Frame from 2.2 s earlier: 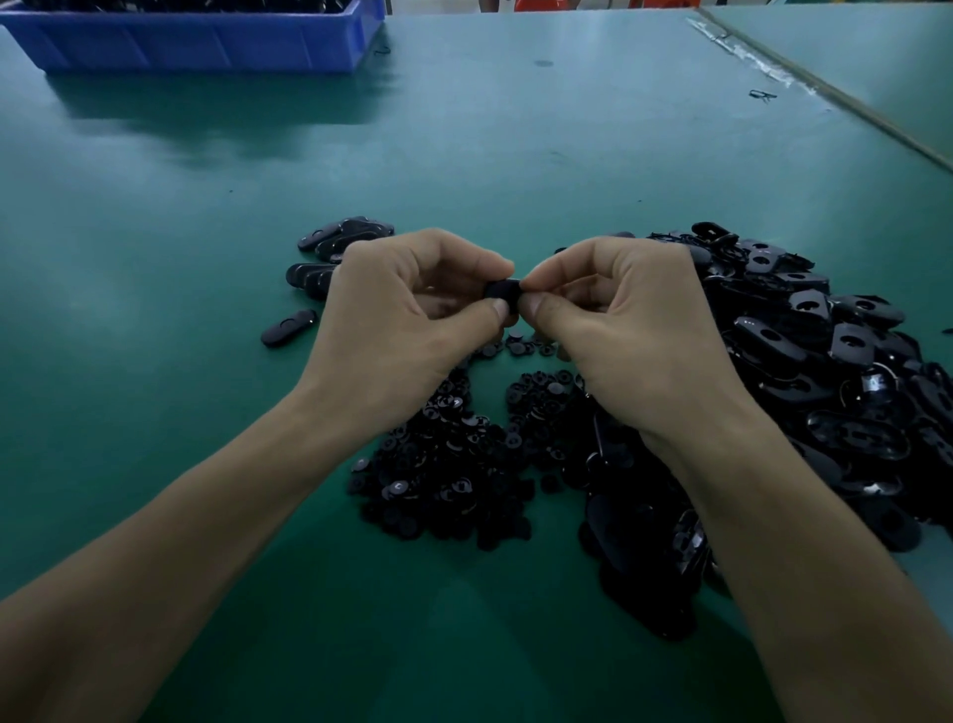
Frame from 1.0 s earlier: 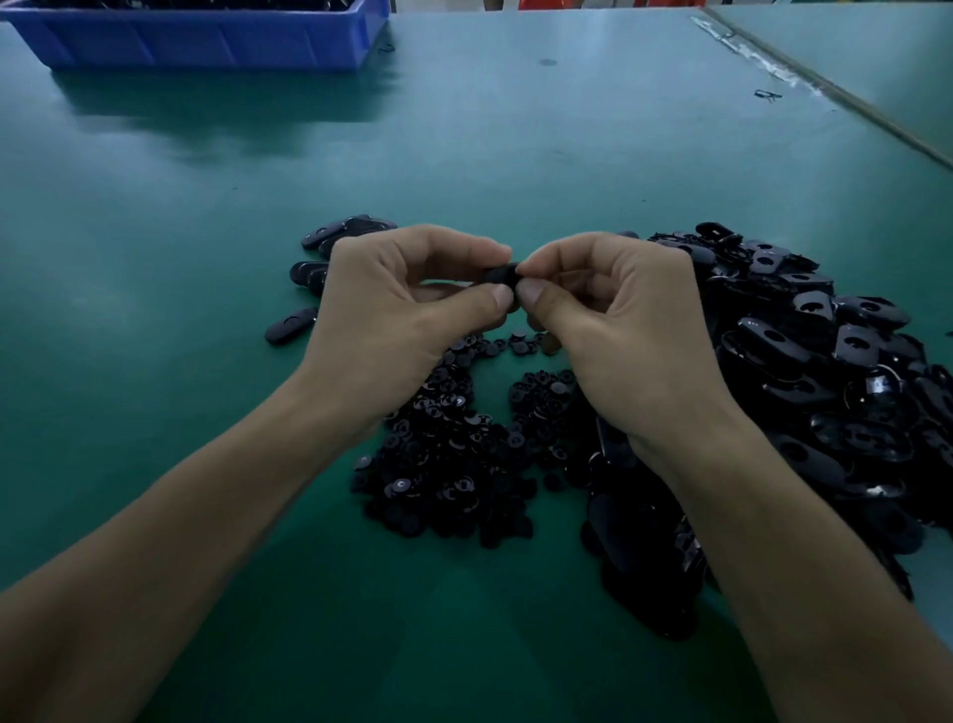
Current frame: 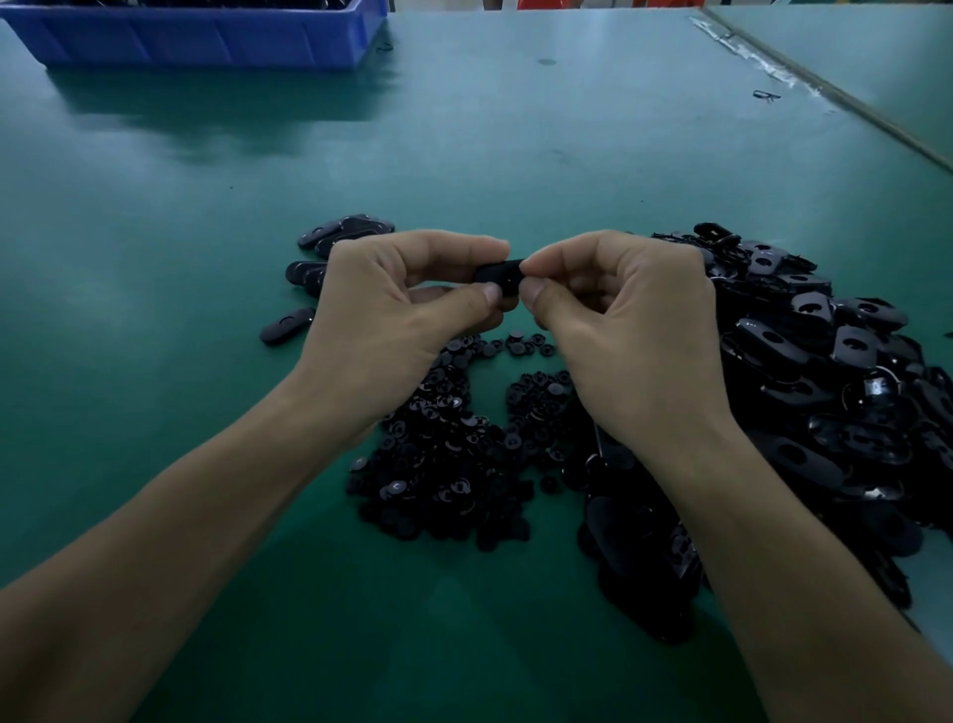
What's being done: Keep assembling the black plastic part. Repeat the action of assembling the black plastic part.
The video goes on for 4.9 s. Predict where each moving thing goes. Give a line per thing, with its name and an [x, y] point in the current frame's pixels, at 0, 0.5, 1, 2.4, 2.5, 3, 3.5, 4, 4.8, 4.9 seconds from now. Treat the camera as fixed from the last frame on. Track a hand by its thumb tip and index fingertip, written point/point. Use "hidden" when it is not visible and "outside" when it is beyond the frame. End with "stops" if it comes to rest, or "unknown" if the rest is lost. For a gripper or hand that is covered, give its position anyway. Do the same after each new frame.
black oval plastic part: [502, 276] [504, 285] [506, 291] [495, 290] [496, 294] [500, 300] [497, 307] [398, 263] hidden hidden
left hand: [495, 295]/[507, 256] [500, 303]/[519, 262] [504, 303]/[528, 262] [496, 310]/[507, 277] [498, 314]/[508, 286] [499, 318]/[514, 292] [498, 321]/[513, 306] [405, 260]/[397, 249] [423, 272]/[423, 270] [443, 276]/[441, 275]
right hand: [521, 276]/[516, 270] [523, 282]/[515, 277] [523, 290]/[521, 285] [512, 301]/[506, 285] [511, 306]/[505, 290] [513, 308]/[510, 302] [516, 315]/[501, 305] [569, 291]/[538, 257] [672, 240]/[646, 215] [670, 220]/[644, 186]

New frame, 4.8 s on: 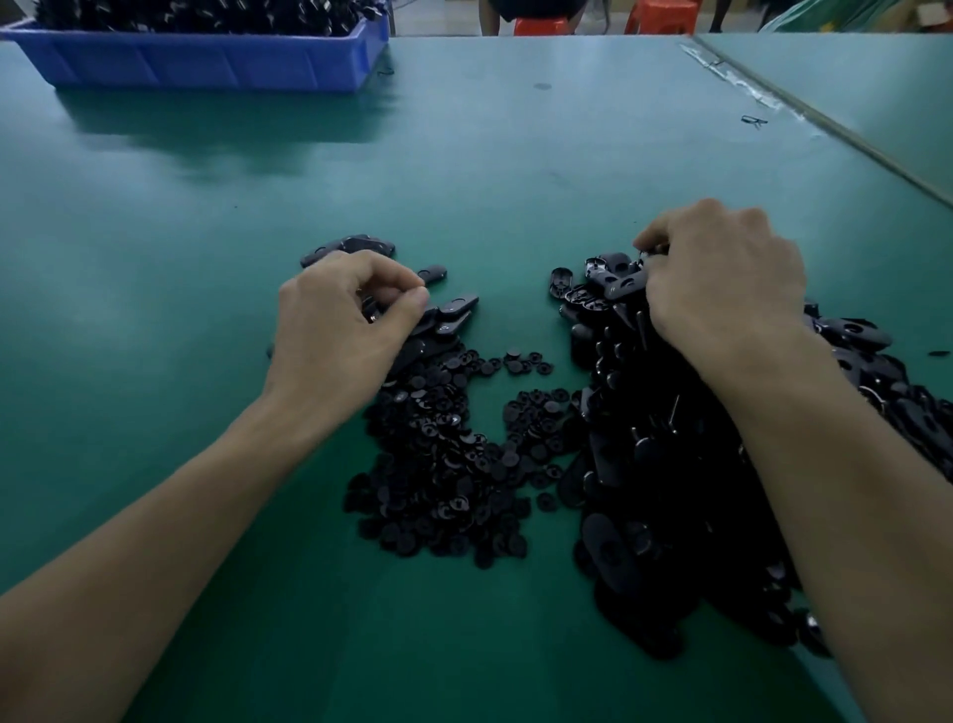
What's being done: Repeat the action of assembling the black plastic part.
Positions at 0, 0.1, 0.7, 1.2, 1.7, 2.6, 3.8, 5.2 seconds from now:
black oval plastic part: hidden [660, 233] [518, 324] [507, 306] [465, 286] [467, 302] [503, 318] [492, 311]
left hand: [424, 291]/[424, 289] [444, 295]/[442, 294] [506, 310]/[503, 313] [487, 310]/[492, 285] [449, 284]/[453, 270] [456, 309]/[453, 295] [496, 333]/[506, 301] [498, 326]/[500, 298]
right hand: [667, 261]/[641, 236] [664, 242]/[639, 209] [478, 351]/[503, 295] [540, 298]/[535, 288] [492, 361]/[486, 346] [509, 316]/[501, 314] [521, 316]/[511, 311] [507, 323]/[491, 292]

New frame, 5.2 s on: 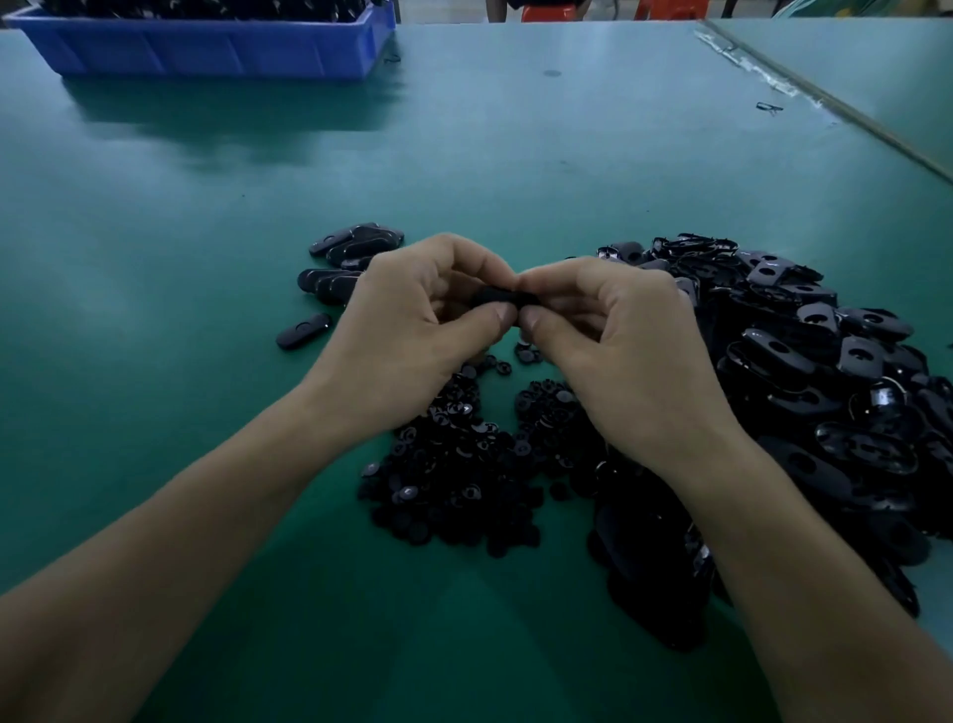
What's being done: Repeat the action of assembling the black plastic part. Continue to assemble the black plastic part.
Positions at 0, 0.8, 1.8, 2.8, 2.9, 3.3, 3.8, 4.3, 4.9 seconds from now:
black oval plastic part: [505, 298] [506, 317] [415, 282] hidden hidden hidden hidden hidden hidden
black oval plastic part: hidden hidden hidden [512, 300] [508, 303] [507, 297] [467, 271] [468, 270] [506, 297]
left hand: [511, 313]/[514, 285] [511, 342]/[510, 312] [407, 265]/[401, 264] [502, 274]/[498, 279] [502, 280]/[500, 279] [490, 284]/[501, 273] [451, 268]/[460, 253] [456, 279]/[461, 255] [498, 311]/[505, 280]
right hand: [520, 310]/[504, 279] [517, 331]/[515, 323] [642, 277]/[622, 270] [497, 275]/[494, 236] [494, 279]/[500, 245] [521, 286]/[521, 285] [486, 354]/[501, 345] [543, 317]/[532, 325] [524, 293]/[521, 296]

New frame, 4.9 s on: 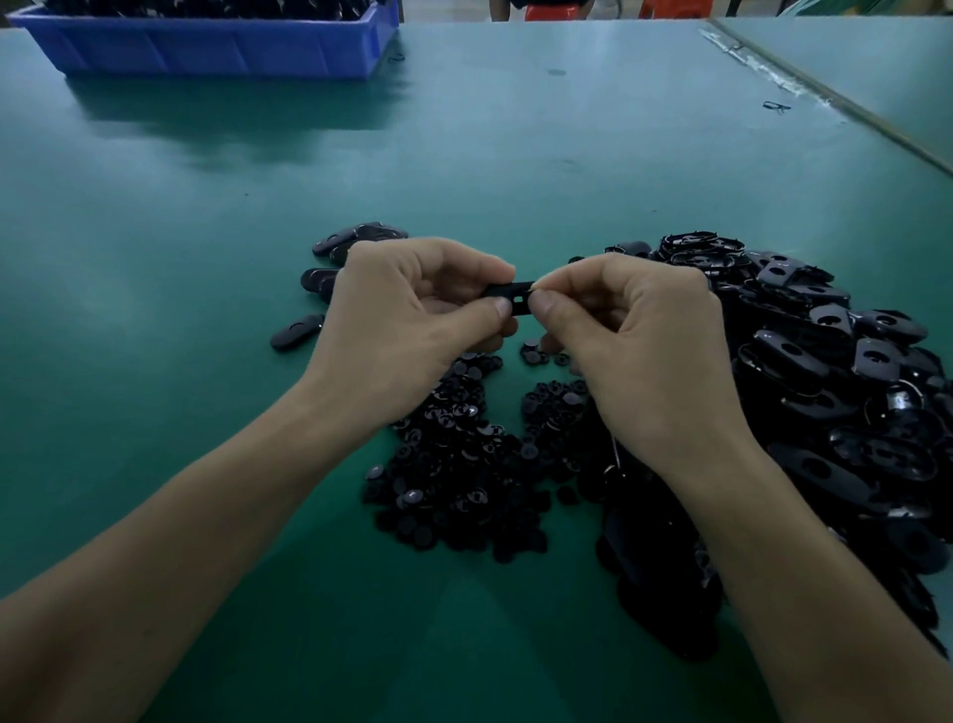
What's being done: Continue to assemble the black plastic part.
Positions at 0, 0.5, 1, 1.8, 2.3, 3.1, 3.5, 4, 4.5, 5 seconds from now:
black oval plastic part: [514, 298] [519, 297] [521, 298] [516, 292] [515, 298] [507, 301] [515, 304] [515, 314] [510, 309] [424, 286]
left hand: [505, 312]/[513, 281] [507, 313]/[518, 278] [516, 318]/[526, 283] [516, 308]/[539, 264] [518, 316]/[540, 281] [517, 319]/[522, 280] [519, 328]/[522, 296] [518, 336]/[523, 308] [505, 320]/[506, 296] [429, 273]/[409, 271]
right hand: [532, 294]/[529, 296] [535, 295]/[529, 308] [528, 302]/[525, 317] [520, 300]/[518, 308] [524, 295]/[523, 312] [530, 303]/[516, 267] [530, 319]/[517, 304] [529, 323]/[524, 326] [545, 303]/[515, 288] [643, 304]/[641, 269]

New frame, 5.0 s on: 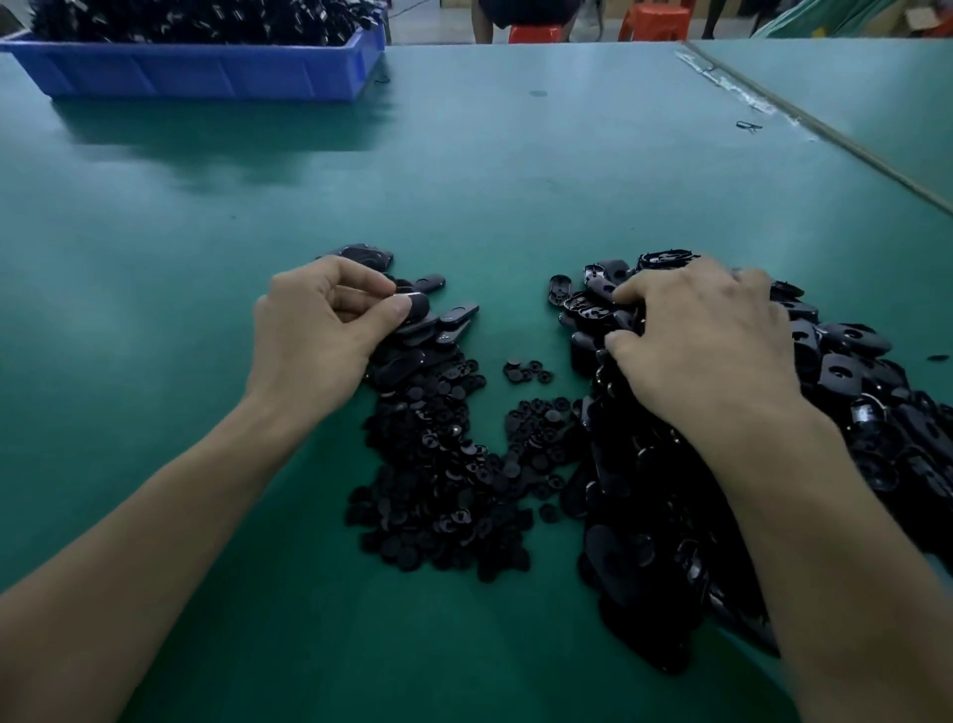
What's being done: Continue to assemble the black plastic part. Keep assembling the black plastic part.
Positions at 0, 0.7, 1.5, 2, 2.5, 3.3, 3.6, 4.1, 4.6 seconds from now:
black oval plastic part: hidden hidden [570, 278] [485, 304] [510, 312] [497, 308] [559, 287] hidden hidden
left hand: [412, 295]/[392, 293] [407, 298]/[402, 301] [492, 311]/[487, 302] [503, 315]/[493, 284] [504, 339]/[502, 287] [502, 328]/[500, 278] [505, 328]/[505, 275] [491, 326]/[499, 318] [497, 311]/[500, 324]
right hand: [621, 322]/[618, 288] [654, 325]/[625, 289] [598, 275]/[571, 249] [506, 331]/[501, 316] [523, 309]/[520, 309] [529, 294]/[527, 322] [567, 278]/[582, 316] [629, 272]/[608, 261] [517, 344]/[517, 334]

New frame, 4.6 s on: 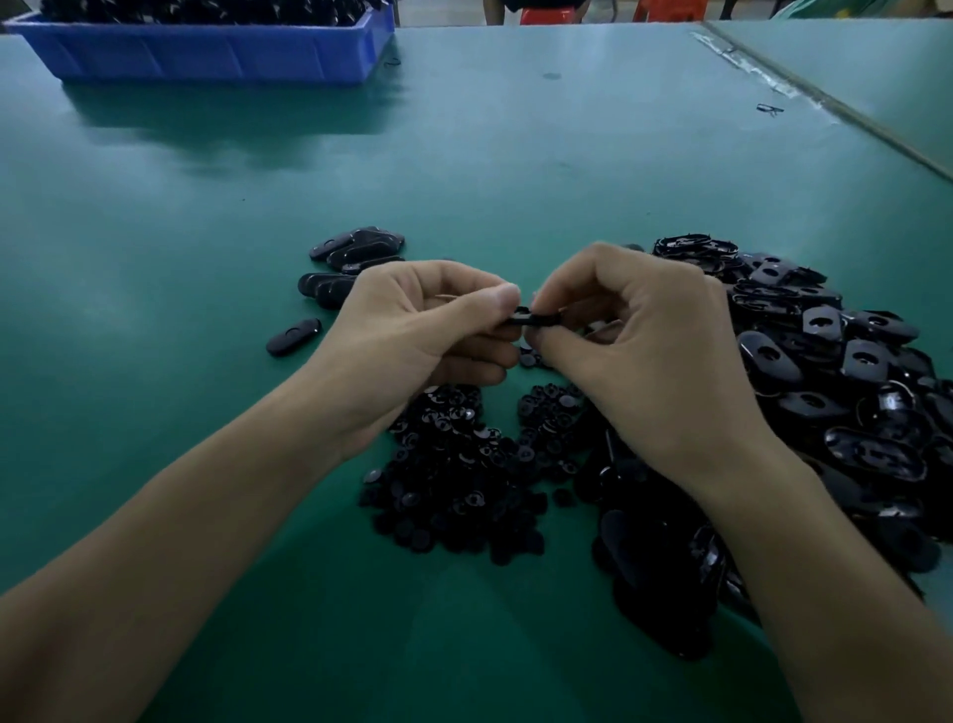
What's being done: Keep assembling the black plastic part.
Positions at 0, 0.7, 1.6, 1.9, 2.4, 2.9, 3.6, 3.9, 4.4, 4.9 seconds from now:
black oval plastic part: [530, 318] [523, 302] [499, 291] [502, 296] [494, 295] [493, 294] [517, 298] [517, 303] [493, 305] [519, 309]
left hand: [514, 292]/[516, 306] [503, 315]/[515, 283] [483, 298]/[490, 274] [486, 302]/[493, 279] [478, 301]/[485, 281] [478, 301]/[482, 281] [515, 316]/[519, 287] [517, 323]/[526, 291] [514, 318]/[513, 292] [532, 333]/[520, 295]
right hand: [533, 327]/[534, 316] [549, 295]/[558, 281] [507, 389]/[521, 389] [505, 386]/[518, 382] [525, 346]/[526, 350] [526, 329]/[511, 327] [528, 304]/[533, 301] [530, 309]/[534, 306] [524, 316]/[504, 301] [528, 325]/[534, 309]

